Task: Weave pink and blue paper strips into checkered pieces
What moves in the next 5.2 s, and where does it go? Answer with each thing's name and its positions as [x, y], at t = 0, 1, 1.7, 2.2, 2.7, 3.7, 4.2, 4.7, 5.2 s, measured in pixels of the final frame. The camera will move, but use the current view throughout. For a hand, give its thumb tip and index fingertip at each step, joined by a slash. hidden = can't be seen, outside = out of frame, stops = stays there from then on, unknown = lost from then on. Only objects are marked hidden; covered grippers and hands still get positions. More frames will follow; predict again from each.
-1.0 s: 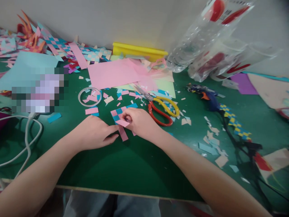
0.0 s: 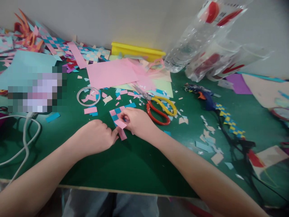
pink and blue woven paper piece: [118, 117] [118, 117] [124, 116] [121, 120] [120, 118] [120, 115] [120, 116] [111, 117] [109, 118]
left hand: [115, 135]/[112, 132] [118, 139]/[110, 138] [118, 137]/[116, 133] [114, 133]/[109, 138] [115, 125]/[116, 123] [115, 125]/[116, 123] [110, 117]/[110, 117] [107, 112]/[108, 106] [95, 104]/[95, 102]
right hand: [122, 120]/[122, 122] [123, 119]/[123, 122] [145, 100]/[135, 99] [129, 111]/[122, 112] [124, 122]/[123, 127] [120, 135]/[120, 134] [116, 143]/[118, 144] [110, 157]/[99, 147] [114, 128]/[110, 120]

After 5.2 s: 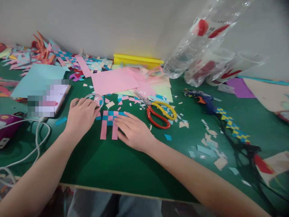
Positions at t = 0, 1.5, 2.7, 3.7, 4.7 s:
thin roll of tape: [94, 100] [113, 106] [105, 109] [112, 121] [92, 84]
left hand: [99, 108]/[99, 107] [116, 118]/[117, 118] [113, 120]/[114, 118] [116, 126]/[112, 135] [109, 113]/[115, 109]
right hand: [116, 131]/[113, 123] [127, 120]/[126, 102] [124, 123]/[123, 119] [123, 134]/[121, 142] [122, 122]/[118, 123]

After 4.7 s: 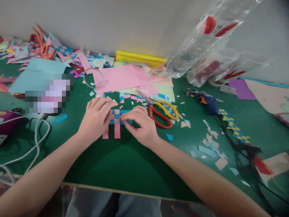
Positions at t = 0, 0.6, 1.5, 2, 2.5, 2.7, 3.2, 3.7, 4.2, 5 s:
left hand: [111, 111]/[117, 107] [111, 111]/[115, 110] [121, 141]/[124, 123] [119, 135]/[124, 124] [118, 129]/[123, 121] [116, 124]/[124, 116] [116, 121]/[123, 115] [117, 119]/[122, 116] [114, 117]/[121, 114] [115, 118]/[121, 117]
right hand: [125, 120]/[121, 122] [124, 119]/[125, 121] [129, 112]/[131, 114] [129, 112]/[127, 113] [128, 113]/[126, 114] [129, 114]/[127, 117] [124, 128]/[124, 133] [122, 126]/[123, 129] [120, 122]/[122, 126] [120, 128]/[119, 131]

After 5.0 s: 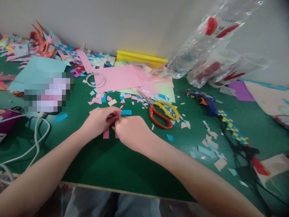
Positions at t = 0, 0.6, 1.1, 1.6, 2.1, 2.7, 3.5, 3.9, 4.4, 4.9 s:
left hand: [116, 117]/[121, 116] [116, 117]/[121, 116] [116, 120]/[123, 112] [119, 130]/[122, 115] [120, 132]/[121, 117] [120, 134]/[122, 116] stops
right hand: [121, 128]/[119, 131] [121, 129]/[121, 129] [119, 125]/[119, 124] [119, 126]/[120, 129] [121, 124]/[119, 129] [119, 125]/[121, 129] [121, 123]/[118, 128] [119, 127]/[119, 130] [120, 126]/[124, 129] [119, 126]/[124, 128]

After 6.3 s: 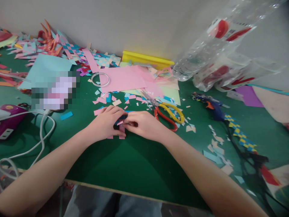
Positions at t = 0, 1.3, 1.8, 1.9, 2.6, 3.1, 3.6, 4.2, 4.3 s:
left hand: [125, 135]/[126, 117] [125, 136]/[125, 118] [125, 135]/[126, 117] [125, 136]/[126, 117] [124, 135]/[126, 117] [124, 135]/[125, 118] [119, 129]/[126, 116] [123, 115]/[124, 119] [122, 115]/[123, 119]
right hand: [126, 126]/[124, 128] [125, 124]/[122, 128] [124, 127]/[123, 129] [123, 129]/[123, 129] [124, 125]/[126, 127] [125, 120]/[126, 120] [136, 111]/[136, 115] [128, 127]/[136, 127] [124, 129]/[127, 126]

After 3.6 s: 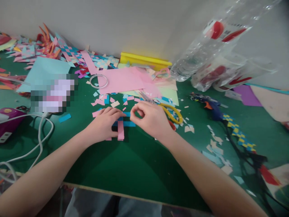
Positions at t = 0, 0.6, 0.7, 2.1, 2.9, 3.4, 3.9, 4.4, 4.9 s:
pink and blue woven paper piece: [120, 123] [120, 123] [120, 123] [120, 123] [120, 123] [119, 124] [118, 122] [115, 120] [131, 103]
left hand: [118, 131]/[125, 118] [121, 117]/[122, 121] [120, 117]/[122, 121] [117, 129]/[125, 118] [118, 121]/[123, 118] [118, 122]/[125, 117] [121, 127]/[121, 111] [117, 116]/[117, 98] [111, 104]/[111, 91]
right hand: [134, 113]/[134, 116] [126, 129]/[134, 129] [122, 131]/[125, 127] [146, 102]/[138, 95] [128, 127]/[124, 128] [131, 136]/[128, 141] [145, 108]/[139, 118] [143, 108]/[141, 104] [136, 110]/[138, 107]

